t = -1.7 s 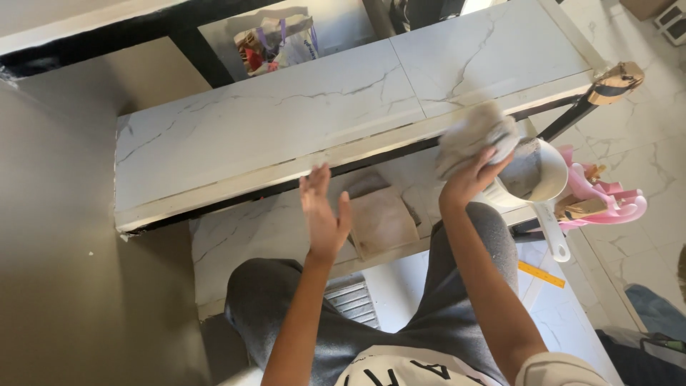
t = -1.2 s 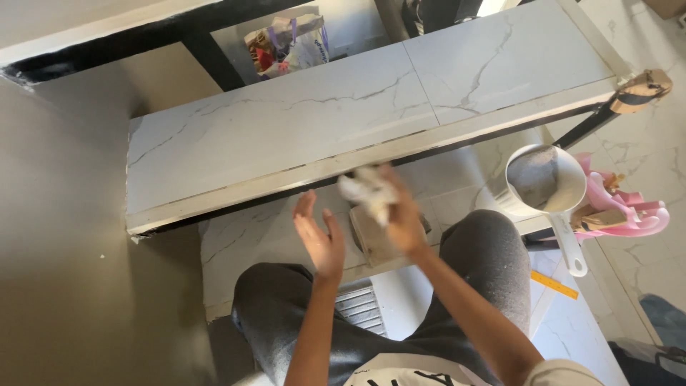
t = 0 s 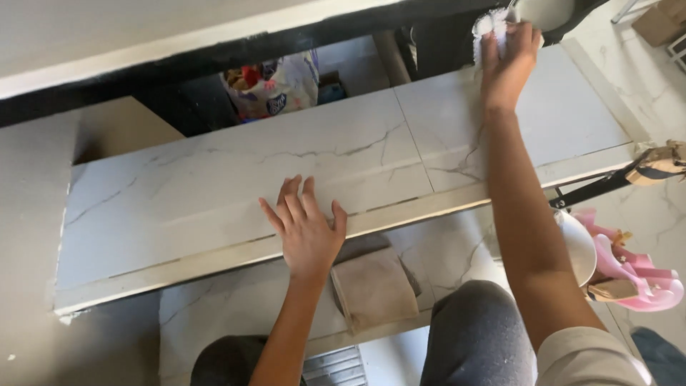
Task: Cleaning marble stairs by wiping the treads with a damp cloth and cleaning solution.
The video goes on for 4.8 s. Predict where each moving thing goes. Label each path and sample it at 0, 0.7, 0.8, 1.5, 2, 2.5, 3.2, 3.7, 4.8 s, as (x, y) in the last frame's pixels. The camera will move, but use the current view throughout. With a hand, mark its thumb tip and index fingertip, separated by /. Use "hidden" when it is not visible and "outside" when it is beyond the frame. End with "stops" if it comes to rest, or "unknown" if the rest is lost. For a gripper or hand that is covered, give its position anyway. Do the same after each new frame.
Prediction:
white cleaning cloth with gray stripes: (493, 34) (486, 35) (471, 69) (473, 63) (496, 62) (385, 55) outside (252, 89) (162, 113)
left hand: (333, 201)/(310, 182) (341, 202)/(327, 183) (342, 204)/(329, 183) (336, 204)/(322, 184) (340, 207)/(323, 184) (329, 208)/(313, 185) (334, 205)/(317, 178) (331, 215)/(318, 191) (128, 243)/(114, 232)
right hand: (489, 41)/(499, 36) (479, 32)/(486, 27) (467, 61)/(468, 58) (476, 48)/(484, 40) (526, 41)/(543, 34) (412, 28)/(418, 27) outside (266, 80)/(254, 57) (161, 85)/(154, 72)

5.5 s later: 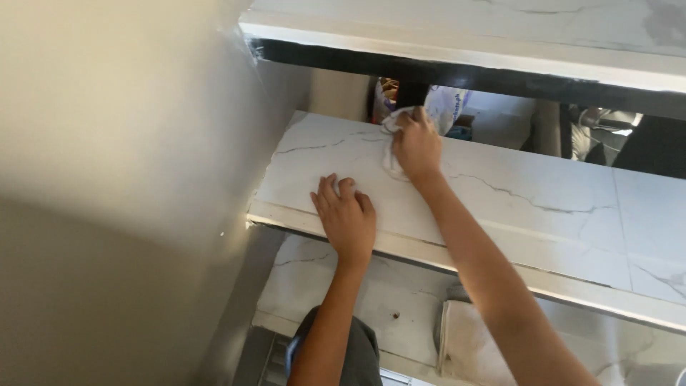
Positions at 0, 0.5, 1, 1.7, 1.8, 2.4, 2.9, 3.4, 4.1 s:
white cleaning cloth with gray stripes: (398, 137) (453, 248) (525, 281) (554, 298) (539, 290) (408, 252) outside outside outside
left hand: (356, 196)/(352, 187) (362, 198)/(355, 179) (364, 202)/(362, 187) (338, 213)/(318, 195) (339, 216)/(316, 195) (384, 197)/(372, 183) (527, 234)/(508, 199) (529, 237)/(518, 201) (529, 235)/(505, 197)
right hand: (401, 137)/(400, 129) (451, 226)/(442, 214) (495, 282)/(531, 263) (517, 301)/(557, 275) (505, 291)/(544, 269) (410, 270)/(409, 239) outside outside outside

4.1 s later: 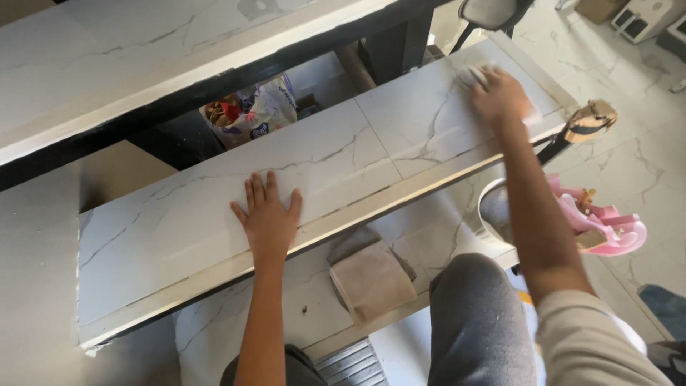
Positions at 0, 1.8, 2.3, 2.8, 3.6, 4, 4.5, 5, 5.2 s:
white cleaning cloth with gray stripes: (491, 88) hidden hidden (462, 141) (455, 129) (398, 167) (386, 196) (442, 310) (442, 303)
left hand: (296, 193)/(270, 174) (295, 192)/(280, 175) (302, 190)/(285, 174) (298, 189)/(277, 174) (295, 190)/(280, 173) (293, 199)/(284, 179) (290, 208)/(279, 187) (287, 209)/(272, 188) (284, 209)/(267, 189)

